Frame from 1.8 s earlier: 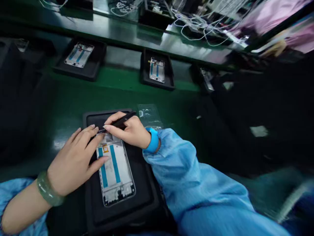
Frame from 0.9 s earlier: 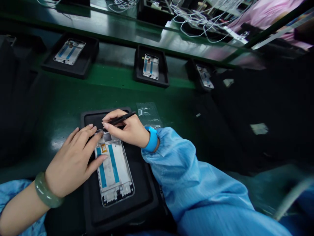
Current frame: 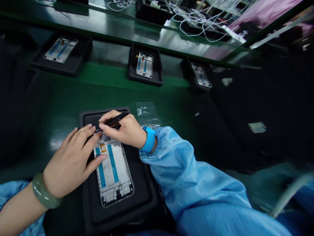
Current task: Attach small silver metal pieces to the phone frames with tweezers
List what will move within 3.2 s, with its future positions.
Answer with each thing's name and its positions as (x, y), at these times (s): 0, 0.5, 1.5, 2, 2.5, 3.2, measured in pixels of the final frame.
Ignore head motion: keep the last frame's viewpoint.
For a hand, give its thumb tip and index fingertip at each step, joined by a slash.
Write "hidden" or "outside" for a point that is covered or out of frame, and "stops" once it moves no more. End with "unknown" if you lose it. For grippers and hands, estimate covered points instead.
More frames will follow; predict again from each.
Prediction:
left hand: (104, 155)/(102, 134) (104, 154)/(102, 133) (105, 151)/(100, 131) (97, 132)/(98, 128) (96, 130)/(97, 129) (95, 129)/(95, 129)

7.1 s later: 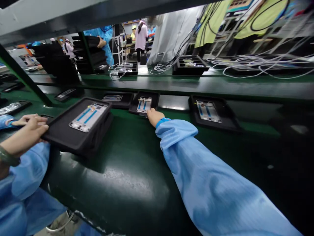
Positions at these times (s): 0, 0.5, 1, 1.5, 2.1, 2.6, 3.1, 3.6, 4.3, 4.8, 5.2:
black tweezers: hidden hidden hidden hidden hidden (152, 174) outside (237, 173) (225, 177) (235, 172) (204, 161)
black tray with phone frame: (81, 123) (79, 135) (79, 135) (79, 135) (79, 135) (79, 135) hidden hidden hidden hidden hidden
black tray with phone frame: (144, 105) (144, 102) (88, 117) (82, 120) stops
black tray with phone frame: (212, 113) (212, 113) (212, 113) (192, 110) (189, 110) (153, 140) (146, 195) (151, 200) stops
small silver metal piece: hidden hidden hidden hidden hidden hidden hidden hidden (197, 179) (201, 170) (169, 166)
right hand: (149, 114)/(148, 114) (145, 114)/(147, 109) (87, 135)/(87, 131) (176, 122)/(181, 116) (193, 124)/(192, 119) (157, 167)/(156, 164) outside (231, 160)/(216, 170) (206, 171)/(211, 173) (224, 163)/(218, 160) (189, 155)/(184, 149)

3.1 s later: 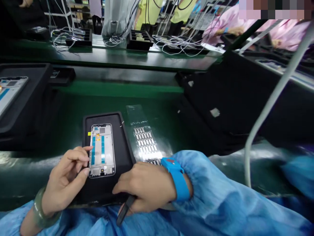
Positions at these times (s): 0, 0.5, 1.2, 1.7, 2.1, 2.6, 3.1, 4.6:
black tweezers: (126, 208) (163, 116) (157, 122) (160, 115) (141, 110) (119, 113) (113, 123) (113, 122)
small silver metal piece: hidden hidden (142, 130) (142, 120) (119, 124) (101, 119) (97, 131) (98, 132)
left hand: (87, 168)/(89, 160) (125, 153)/(127, 141) (147, 154)/(147, 141) (142, 137)/(140, 129) (119, 127)/(116, 135) (97, 152)/(96, 134) (98, 152)/(97, 136) (98, 151)/(98, 136)
right hand: (121, 222)/(112, 196) (159, 108)/(153, 119) (147, 122)/(151, 123) (154, 110)/(152, 110) (130, 108)/(128, 106) (108, 114)/(110, 114) (101, 125)/(103, 127) (102, 125)/(103, 125)

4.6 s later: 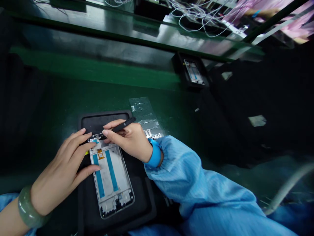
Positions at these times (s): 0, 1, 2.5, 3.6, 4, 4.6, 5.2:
black tweezers: (119, 127) (124, 112) (111, 124) (114, 120) (112, 123) stops
left hand: (98, 167)/(97, 144) (94, 157)/(99, 142) (94, 156)/(99, 139) (98, 166)/(99, 140) (98, 166)/(99, 141) (98, 165)/(98, 141) (97, 163)/(98, 140)
right hand: (103, 132)/(104, 130) (106, 117)/(107, 110) (101, 130)/(100, 127) (100, 128)/(101, 126) (99, 129)/(100, 128) stops

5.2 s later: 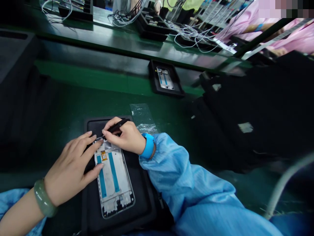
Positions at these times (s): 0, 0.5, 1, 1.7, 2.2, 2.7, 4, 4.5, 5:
black tweezers: (115, 127) (119, 127) (117, 136) (119, 141) (124, 133) (118, 129) (111, 133) (117, 129) (118, 123)
right hand: (104, 132)/(104, 131) (106, 132)/(107, 130) (105, 137)/(105, 135) (105, 141)/(103, 141) (107, 135)/(106, 132) (105, 134)/(104, 130) (105, 134)/(102, 132) (104, 133)/(104, 131) (107, 129)/(107, 127)

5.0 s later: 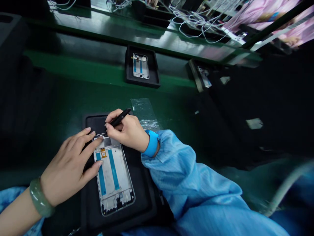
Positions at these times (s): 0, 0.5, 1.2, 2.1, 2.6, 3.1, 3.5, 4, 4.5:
black tweezers: (118, 119) (127, 103) (124, 47) (160, 90) (191, 126) (168, 125) (179, 125) (141, 135) (115, 121)
black tray with phone frame: (142, 66) (142, 66) (137, 60) (124, 133) (115, 175) stops
small silver metal piece: hidden hidden hidden hidden (147, 135) (147, 135) (157, 134) (113, 151) (98, 137)
left hand: (99, 160)/(102, 139) (99, 160)/(105, 141) (86, 141)/(87, 122) (73, 141)/(71, 144) (122, 162)/(126, 143) (159, 178)/(157, 157) (157, 176)/(158, 156) (117, 153)/(111, 155) (95, 164)/(95, 147)
right hand: (106, 126)/(106, 123) (121, 107)/(116, 106) (124, 52)/(129, 58) (139, 166)/(132, 162) (184, 119)/(173, 123) (155, 125)/(156, 126) (167, 123)/(165, 125) (127, 147)/(128, 136) (99, 127)/(106, 125)

